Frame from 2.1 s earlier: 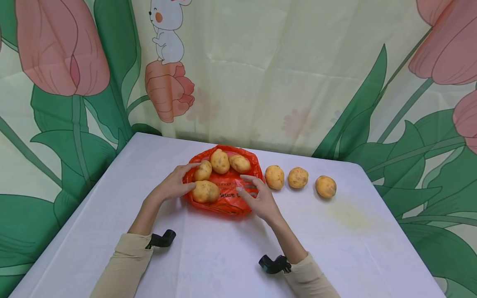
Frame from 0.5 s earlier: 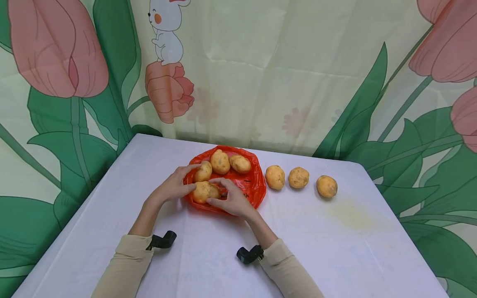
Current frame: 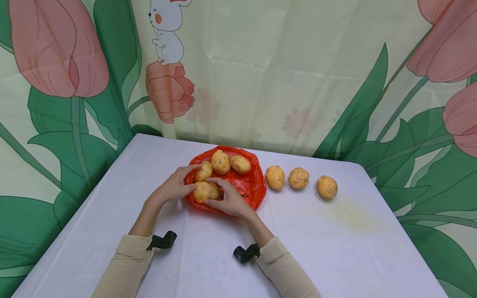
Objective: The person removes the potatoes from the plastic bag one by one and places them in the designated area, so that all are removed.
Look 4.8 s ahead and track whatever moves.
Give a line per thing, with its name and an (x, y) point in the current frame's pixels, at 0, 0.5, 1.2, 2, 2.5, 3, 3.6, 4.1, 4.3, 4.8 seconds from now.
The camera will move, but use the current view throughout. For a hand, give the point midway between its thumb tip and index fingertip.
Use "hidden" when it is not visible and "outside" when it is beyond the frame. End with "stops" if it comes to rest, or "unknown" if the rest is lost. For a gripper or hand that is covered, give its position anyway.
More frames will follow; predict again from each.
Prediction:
large oval yellow potato: (206, 192) (206, 192) (206, 194) (214, 192) (223, 195) (230, 196) (244, 196) (256, 195) (260, 195) (267, 200)
right hand: (207, 192) (206, 192) (207, 194) (217, 193) (225, 195) (234, 197) (247, 197) (259, 193) (261, 193) (270, 197)

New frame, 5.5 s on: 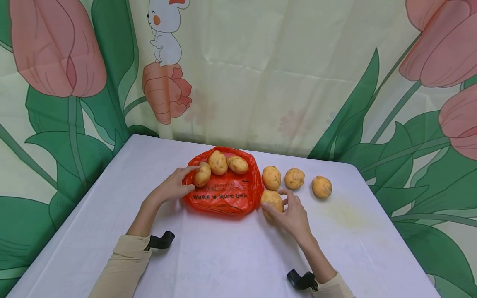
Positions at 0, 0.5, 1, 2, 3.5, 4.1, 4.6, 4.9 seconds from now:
right hand: (274, 199) (278, 201) (277, 198) (239, 189) (213, 176) (204, 174) (201, 174) (200, 173)

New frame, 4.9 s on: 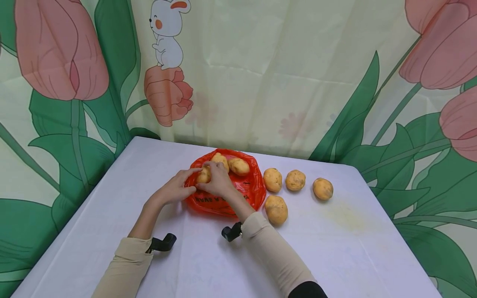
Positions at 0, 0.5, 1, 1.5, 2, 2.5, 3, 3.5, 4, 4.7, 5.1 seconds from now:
oblong spotted yellow potato: (203, 175) (204, 176) (206, 177) (208, 180) (212, 184) (214, 187) (216, 189) (219, 193) (225, 194) (232, 194) (237, 195)
right hand: (201, 175) (202, 175) (204, 176) (208, 179) (212, 182) (214, 187) (216, 190) (219, 193) (226, 196) (234, 198) (240, 200)

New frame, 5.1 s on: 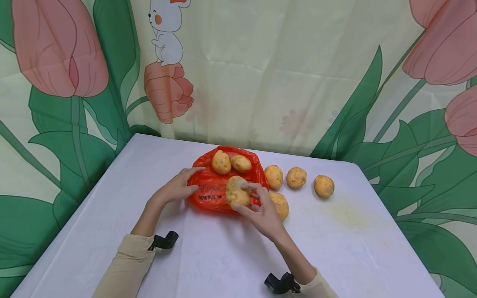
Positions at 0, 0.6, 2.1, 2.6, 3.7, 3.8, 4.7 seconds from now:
oblong spotted yellow potato: (238, 193) (247, 194) (291, 196) (300, 199) (300, 206) (300, 206) (304, 207)
right hand: (241, 197) (250, 198) (296, 199) (305, 200) (305, 207) (305, 207) (305, 198)

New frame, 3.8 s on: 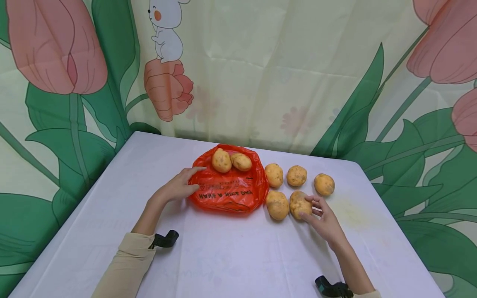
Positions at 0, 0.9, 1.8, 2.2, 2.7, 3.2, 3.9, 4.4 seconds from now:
right hand: (306, 206) (306, 197) (280, 186) (270, 181) (259, 177) (249, 172) (242, 167) (241, 165)

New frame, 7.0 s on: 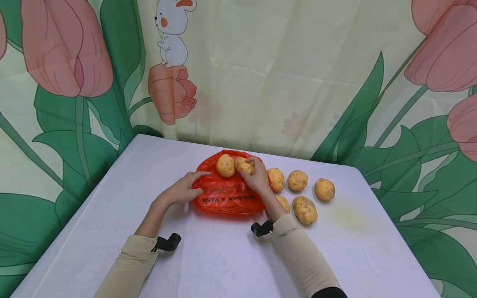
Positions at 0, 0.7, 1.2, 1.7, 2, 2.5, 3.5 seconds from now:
long yellow potato: (244, 166) (248, 168) (248, 171) (245, 175) (245, 178) (245, 183) (252, 191)
right hand: (246, 167) (252, 167) (253, 169) (253, 175) (253, 177) (253, 181) (263, 189)

